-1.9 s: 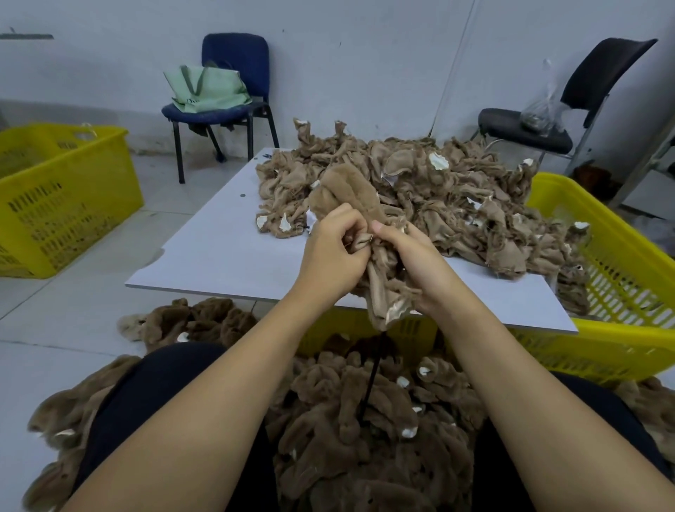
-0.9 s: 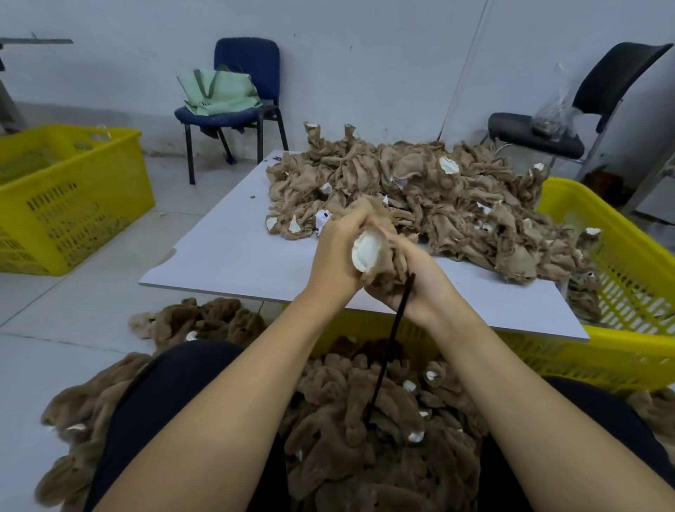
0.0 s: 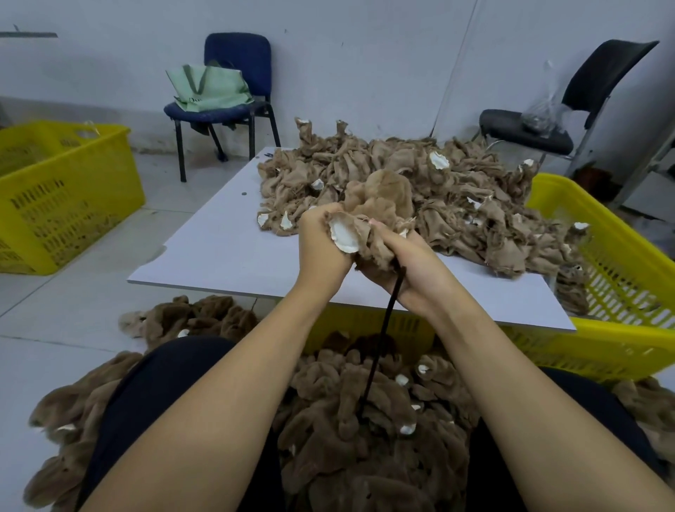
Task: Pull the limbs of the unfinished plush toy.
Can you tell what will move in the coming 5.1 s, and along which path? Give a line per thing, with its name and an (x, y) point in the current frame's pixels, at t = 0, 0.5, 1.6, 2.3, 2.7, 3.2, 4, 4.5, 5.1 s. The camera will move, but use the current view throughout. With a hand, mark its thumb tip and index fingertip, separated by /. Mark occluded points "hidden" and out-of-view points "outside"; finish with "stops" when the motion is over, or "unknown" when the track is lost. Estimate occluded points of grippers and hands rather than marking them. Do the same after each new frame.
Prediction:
brown unstuffed plush toy: (374, 220) (382, 233) (380, 234) (375, 228) (378, 211) (386, 220) (388, 233) (395, 214) (383, 208)
left hand: (356, 229)/(345, 241) (381, 239)/(381, 236) (352, 245)/(350, 250) (371, 251)/(375, 241) (358, 240)/(372, 223) (364, 230)/(351, 237) (382, 247)/(373, 245) (382, 248)/(368, 246) (358, 211)/(367, 220)
right hand: (368, 223)/(358, 220) (383, 223)/(370, 226) (372, 238)/(384, 240) (386, 231)/(398, 231) (384, 230)/(397, 225) (389, 239)/(392, 232) (395, 257)/(400, 252) (398, 245)/(414, 240) (383, 236)/(395, 231)

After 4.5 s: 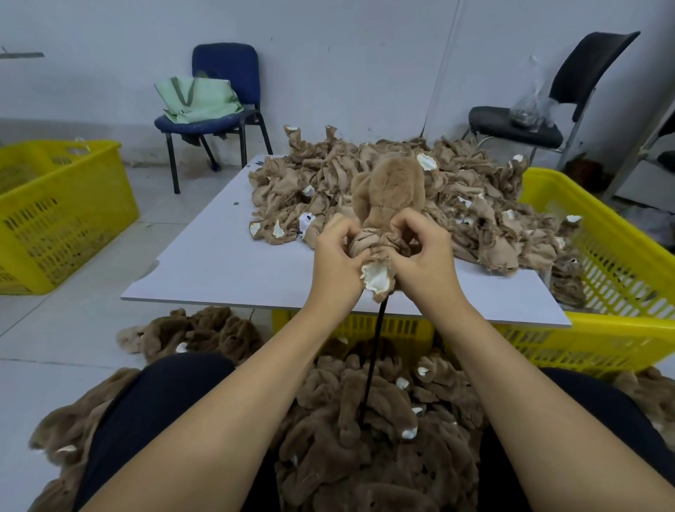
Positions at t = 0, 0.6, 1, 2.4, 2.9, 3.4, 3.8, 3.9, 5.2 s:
brown unstuffed plush toy: (382, 220) (370, 214) (370, 216) (383, 237) (385, 210) (381, 209) (376, 210) (380, 211) (394, 211)
left hand: (371, 254)/(357, 253) (345, 218)/(354, 227) (351, 234)/(354, 236) (366, 252)/(383, 251) (371, 239)/(383, 242) (374, 242)/(377, 248) (368, 246)/(363, 242) (374, 251)/(368, 249) (366, 239)/(355, 241)
right hand: (387, 250)/(402, 245) (372, 242)/(383, 236) (380, 245)/(385, 237) (368, 251)/(393, 240) (386, 242)/(403, 238) (396, 241)/(403, 230) (393, 200)/(394, 220) (378, 201)/(380, 225) (380, 225)/(366, 221)

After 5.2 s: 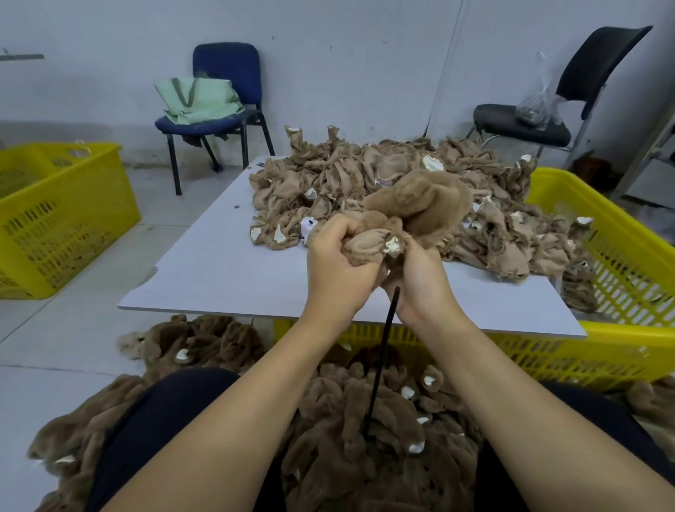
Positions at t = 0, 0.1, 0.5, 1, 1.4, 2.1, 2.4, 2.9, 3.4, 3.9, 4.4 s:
brown unstuffed plush toy: (401, 220) (393, 221) (395, 242) (404, 252) (402, 252) (402, 244) (419, 260) (389, 230) (411, 230) (398, 234) (404, 234)
left hand: (371, 249)/(359, 251) (352, 247)/(346, 244) (373, 274)/(378, 254) (395, 285)/(380, 290) (374, 285)/(373, 279) (348, 244)/(342, 246) (386, 278)/(388, 254) (338, 256)/(339, 249) (383, 252)/(365, 263) (346, 259)/(338, 264) (369, 275)/(369, 266)
right hand: (385, 233)/(370, 229) (378, 234)/(370, 225) (380, 226)/(362, 248) (382, 258)/(373, 259) (379, 257)/(377, 259) (378, 246)/(369, 243) (408, 245)/(394, 254) (372, 241)/(365, 234) (420, 233)/(397, 229) (383, 237)/(376, 239) (396, 241)/(385, 240)

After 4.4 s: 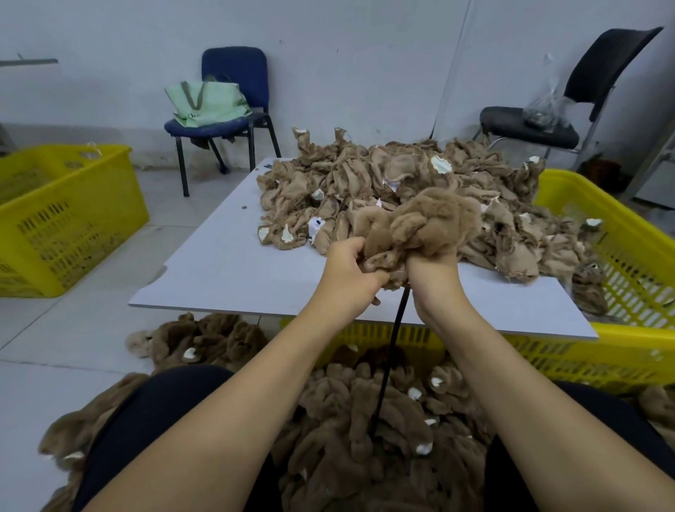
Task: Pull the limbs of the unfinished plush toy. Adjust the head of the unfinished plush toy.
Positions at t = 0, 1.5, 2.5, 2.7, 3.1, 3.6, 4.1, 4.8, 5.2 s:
brown unstuffed plush toy: (413, 232) (424, 237) (438, 241) (443, 245) (444, 242) (412, 282) (410, 287) (407, 293) (401, 304)
left hand: (378, 273)/(378, 264) (394, 280)/(396, 258) (355, 263)/(375, 257) (385, 263)/(387, 279) (382, 265)/(391, 281) (420, 341)/(418, 362) (436, 278)/(415, 261) (415, 288)/(408, 277) (412, 310)/(401, 298)
right hand: (405, 240)/(395, 238) (416, 244)/(406, 229) (424, 244)/(417, 230) (427, 249)/(415, 238) (442, 232)/(418, 229) (408, 282)/(399, 296) (419, 283)/(417, 283) (373, 279)/(373, 263) (374, 296)/(364, 302)

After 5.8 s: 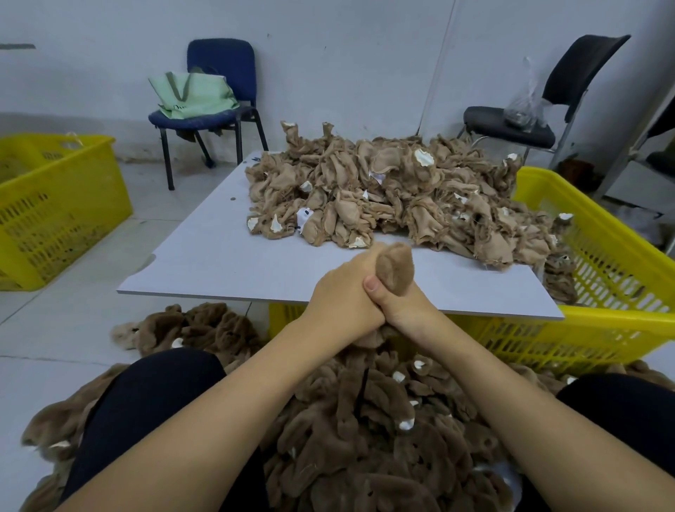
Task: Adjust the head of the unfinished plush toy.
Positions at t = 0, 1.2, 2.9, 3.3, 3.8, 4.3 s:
brown unstuffed plush toy: (390, 283) (374, 312) (375, 301) (368, 283) (369, 284) (381, 250)
left hand: (377, 300)/(377, 277) (380, 317)/(394, 294) (399, 300)/(380, 303) (383, 209)/(394, 271) (359, 223)/(364, 243) (380, 271)/(368, 226)
right hand: (359, 274)/(356, 267) (341, 324)/(338, 300) unknown

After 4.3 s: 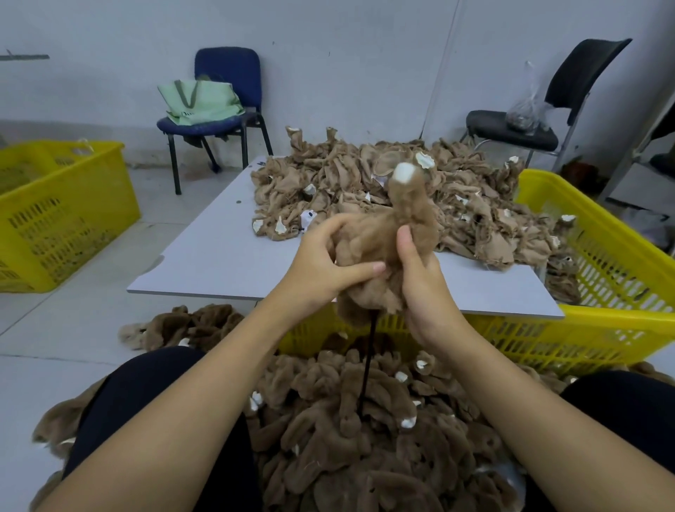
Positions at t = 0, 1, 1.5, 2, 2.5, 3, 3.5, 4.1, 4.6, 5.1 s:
brown unstuffed plush toy: (382, 248) (390, 289) (383, 303) (383, 294) (383, 306) (386, 295) (394, 304) (390, 321) (384, 325) (383, 305)
left hand: (380, 268)/(368, 225) (390, 285)/(391, 280) (391, 284)/(392, 284) (391, 292)/(390, 278) (384, 320)/(376, 289) (386, 300)/(378, 299) (395, 328)/(388, 330) (411, 327)/(384, 296) (396, 327)/(365, 294) (392, 276)/(386, 280)
right hand: (395, 225)/(375, 226) (369, 261)/(372, 256) (359, 264)/(364, 281) (358, 277)/(356, 273) (371, 279)/(353, 296) (387, 243)/(352, 270) (392, 258)/(355, 295) (380, 259)/(358, 279) (358, 287)/(351, 291) (394, 261)/(363, 283)

